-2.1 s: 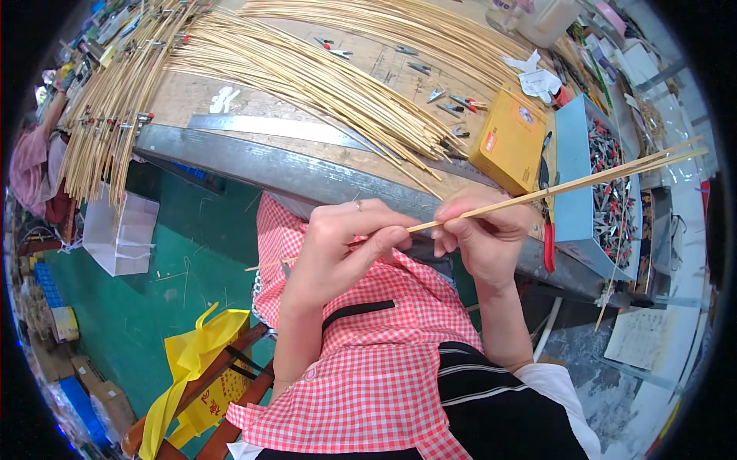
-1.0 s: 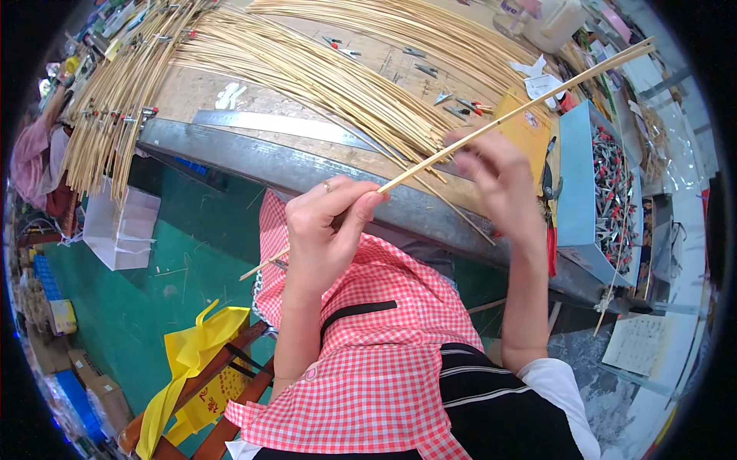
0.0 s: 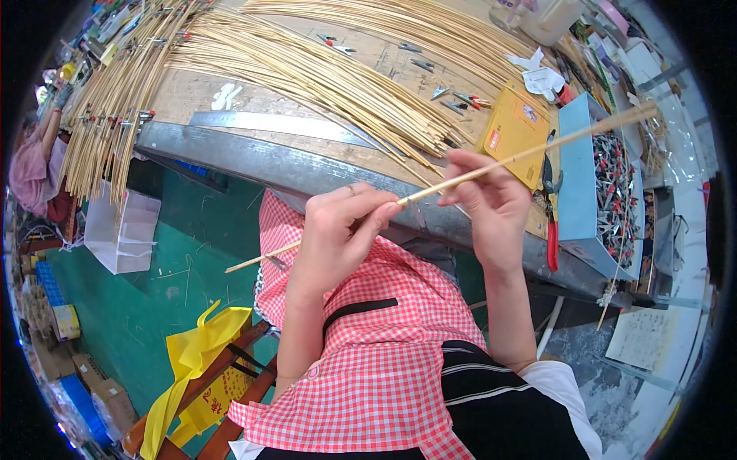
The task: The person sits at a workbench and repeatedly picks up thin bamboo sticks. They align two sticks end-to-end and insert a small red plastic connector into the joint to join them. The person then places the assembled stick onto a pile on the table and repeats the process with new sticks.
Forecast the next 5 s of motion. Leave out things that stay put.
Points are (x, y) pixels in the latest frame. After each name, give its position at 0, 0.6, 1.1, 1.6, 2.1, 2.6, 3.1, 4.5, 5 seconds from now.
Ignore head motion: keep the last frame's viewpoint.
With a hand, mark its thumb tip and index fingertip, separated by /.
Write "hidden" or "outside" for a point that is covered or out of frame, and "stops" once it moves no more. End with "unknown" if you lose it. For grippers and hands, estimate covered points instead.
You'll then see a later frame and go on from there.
thin bamboo stick bundle: (432, 190) (445, 219) (446, 212) (435, 228) (395, 195) (398, 193) (400, 198) (414, 163) (126, 70)
small metal clip: (276, 261) (261, 280) hidden hidden hidden hidden hidden hidden hidden
black-handled metal clip: (417, 212) hidden hidden hidden hidden hidden hidden (477, 182) hidden
black-handled metal clip: (453, 108) (453, 108) (453, 108) (453, 108) (454, 104) (431, 197) (419, 204) (618, 186) hidden
left hand: (390, 207)/(391, 201) (410, 231)/(417, 214) (403, 228)/(404, 217) (411, 236)/(417, 234) (380, 203)/(384, 201) (385, 200)/(389, 197) (391, 203)/(395, 199) (269, 189)/(267, 177) (102, 136)/(96, 138)
right hand: (452, 183)/(447, 163) (383, 240)/(379, 235) (497, 194)/(487, 188) (449, 226)/(443, 213) (462, 104)/(461, 96) (434, 204)/(422, 184) (423, 212)/(415, 190) (630, 172)/(620, 155) (591, 155)/(580, 138)

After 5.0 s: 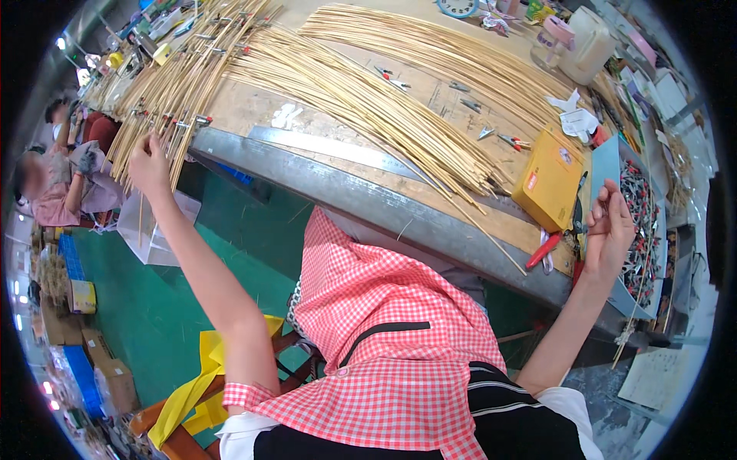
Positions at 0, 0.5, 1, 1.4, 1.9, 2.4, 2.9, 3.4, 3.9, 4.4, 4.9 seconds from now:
thin bamboo stick bundle: (184, 75) (200, 82) hidden hidden hidden hidden hidden hidden hidden hidden hidden
thin bamboo stick bundle: hidden hidden hidden (442, 38) (294, 184) (313, 187) (341, 194) (336, 199) (334, 191) stops
single bamboo stick: hidden hidden hidden hidden hidden hidden (385, 154) (389, 153) (385, 156) (333, 191) hidden
left hand: (154, 133)/(147, 134) (204, 151)/(201, 135) (378, 193)/(386, 178) (398, 200)/(409, 185) (333, 197)/(344, 174) (329, 190)/(345, 183) (358, 203)/(372, 190) (342, 201)/(358, 194) (348, 193)/(363, 187) (350, 199)/(364, 188) (367, 204)/(381, 200)
right hand: (617, 195)/(608, 179) (568, 146)/(560, 138) (523, 105)/(523, 103) (550, 89)/(550, 87) (476, 256)/(471, 250) (472, 259)/(470, 247) (473, 275)/(461, 244) (475, 235)/(475, 220) (507, 247)/(501, 231) (479, 274)/(468, 254) (452, 279)/(452, 268)

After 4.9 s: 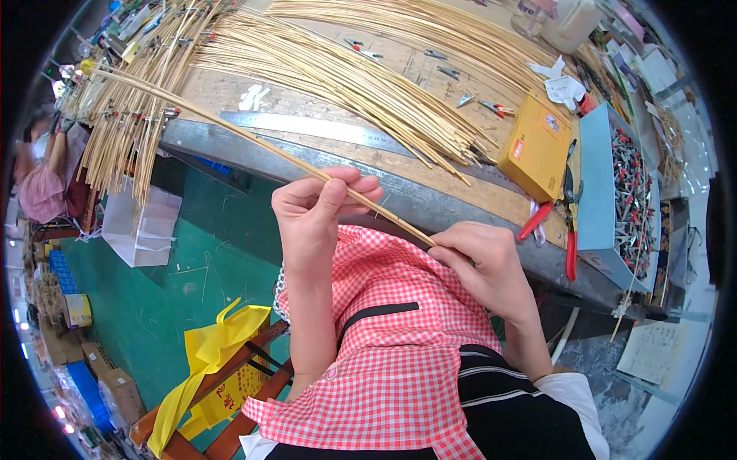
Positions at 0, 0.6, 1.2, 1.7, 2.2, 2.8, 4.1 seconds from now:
thin bamboo stick bundle: (302, 164) (513, 177) (486, 93) (489, 96) (500, 95) (440, 86) (509, 120)
red-handled metal clip: (492, 109) (492, 109) (492, 109) (492, 109) (492, 109) (487, 107) (477, 166)
left hand: (338, 179)/(355, 174) (450, 251)/(460, 227) (429, 172)/(430, 160) (430, 177)/(434, 165) (413, 167)/(420, 156) (386, 176)/(395, 174) (419, 198)/(426, 196)
right hand: (437, 256)/(437, 244) (464, 218)/(464, 203) (443, 147)/(437, 136) (443, 149)/(443, 144) (455, 122)/(452, 137) (493, 105)/(494, 100) (478, 176)/(473, 156)

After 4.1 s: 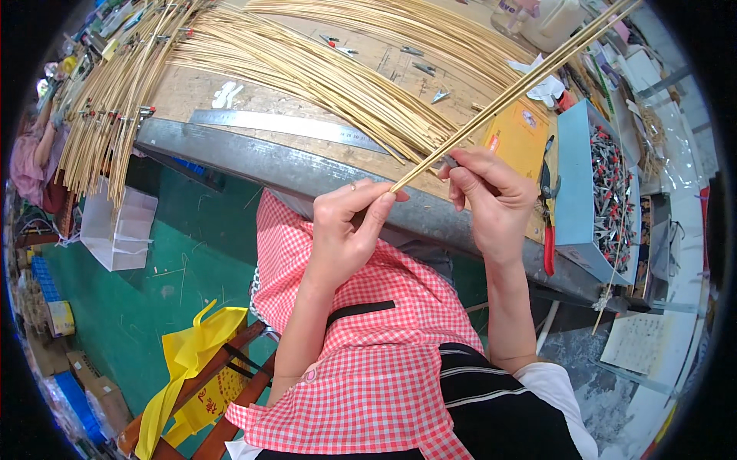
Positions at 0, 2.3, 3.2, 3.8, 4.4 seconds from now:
thin bamboo stick bundle: (484, 115) (460, 194) (406, 156) (416, 176) (416, 186)
red-handled metal clip: (450, 162) hidden (252, 275) (258, 272) (261, 269)
silver metal clip: (440, 97) (440, 97) (433, 92) (418, 199) (413, 199)
left hand: (391, 195)/(399, 193) (376, 220)/(381, 204) (353, 188)/(356, 186) (375, 197)/(375, 190) (385, 201)/(386, 193)
right hand: (451, 172)/(446, 152) (490, 185)/(487, 176) (448, 92)/(444, 83) (427, 205)/(411, 187) (419, 207)/(406, 189)

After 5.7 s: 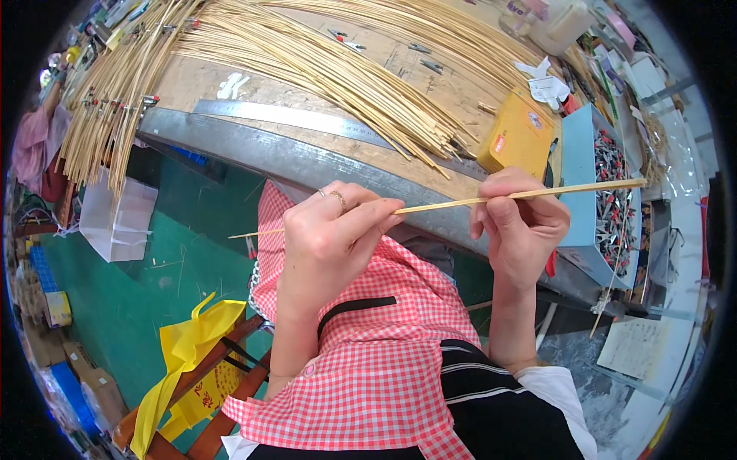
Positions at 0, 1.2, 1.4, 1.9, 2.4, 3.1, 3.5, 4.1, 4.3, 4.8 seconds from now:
thin bamboo stick bundle: (438, 206) (400, 193) (396, 192) (396, 193) (398, 195) (432, 209) (418, 160) (410, 167) (413, 167) (136, 65)
red-handled metal clip: (250, 247) (227, 270) (227, 272) (227, 273) (225, 270) (245, 262) (249, 239) (256, 203) (267, 204) (131, 120)
silver metal clip: hidden (276, 247) (281, 248) (287, 248) (287, 247) (512, 216) (490, 179) (497, 182) (511, 184) hidden
black-handled metal clip: (432, 67) (429, 64) (427, 111) (419, 203) (417, 200) (577, 197) (612, 198) (617, 194) (625, 194) hidden
left hand: (388, 218)/(394, 201) (380, 200)/(381, 197) (381, 197)/(382, 194) (386, 196)/(386, 191) (390, 197)/(390, 192) (393, 212)/(402, 189) (286, 181)/(283, 154) (234, 177)/(239, 167) (224, 190)/(223, 181) (114, 159)/(111, 156)
right hand: (485, 199)/(485, 180) (438, 69)/(438, 66) (439, 119)/(423, 108) (425, 219)/(413, 195) (423, 213)/(413, 189) (551, 186)/(538, 185) (635, 190)/(626, 180) (622, 181)/(613, 173) (625, 183)/(616, 174) (592, 155)/(583, 139)

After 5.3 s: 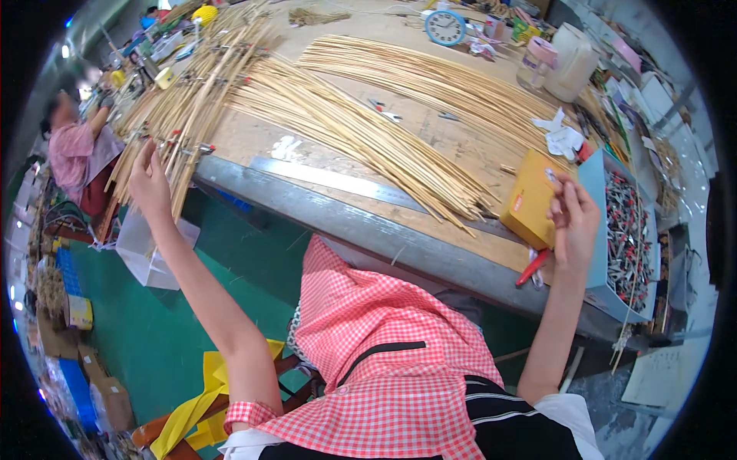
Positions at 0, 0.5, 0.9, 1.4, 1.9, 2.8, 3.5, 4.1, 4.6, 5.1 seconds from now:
thin bamboo stick bundle: hidden hidden hidden (434, 67) (343, 185) (344, 214) (339, 218) (337, 214) (342, 212) (330, 223)
single bamboo stick: hidden hidden hidden hidden hidden hidden hidden (350, 137) (379, 177) (335, 223)
left hand: (154, 153)/(150, 142) (331, 215)/(339, 201) (368, 226)/(379, 214) (388, 230)/(399, 216) (341, 218)/(344, 192) (364, 226)/(373, 216) (348, 223)/(357, 214) (356, 221)/(363, 215) (351, 214)/(360, 207) (316, 216)/(327, 205)
right hand: (569, 183)/(559, 175) (504, 132)/(506, 132) (513, 115)/(514, 111) (541, 107)/(541, 103) (457, 271)/(453, 264) (445, 287)/(438, 272) (449, 195)/(452, 193) (430, 196)/(430, 196) (505, 282)/(510, 280) (498, 301)/(502, 294)

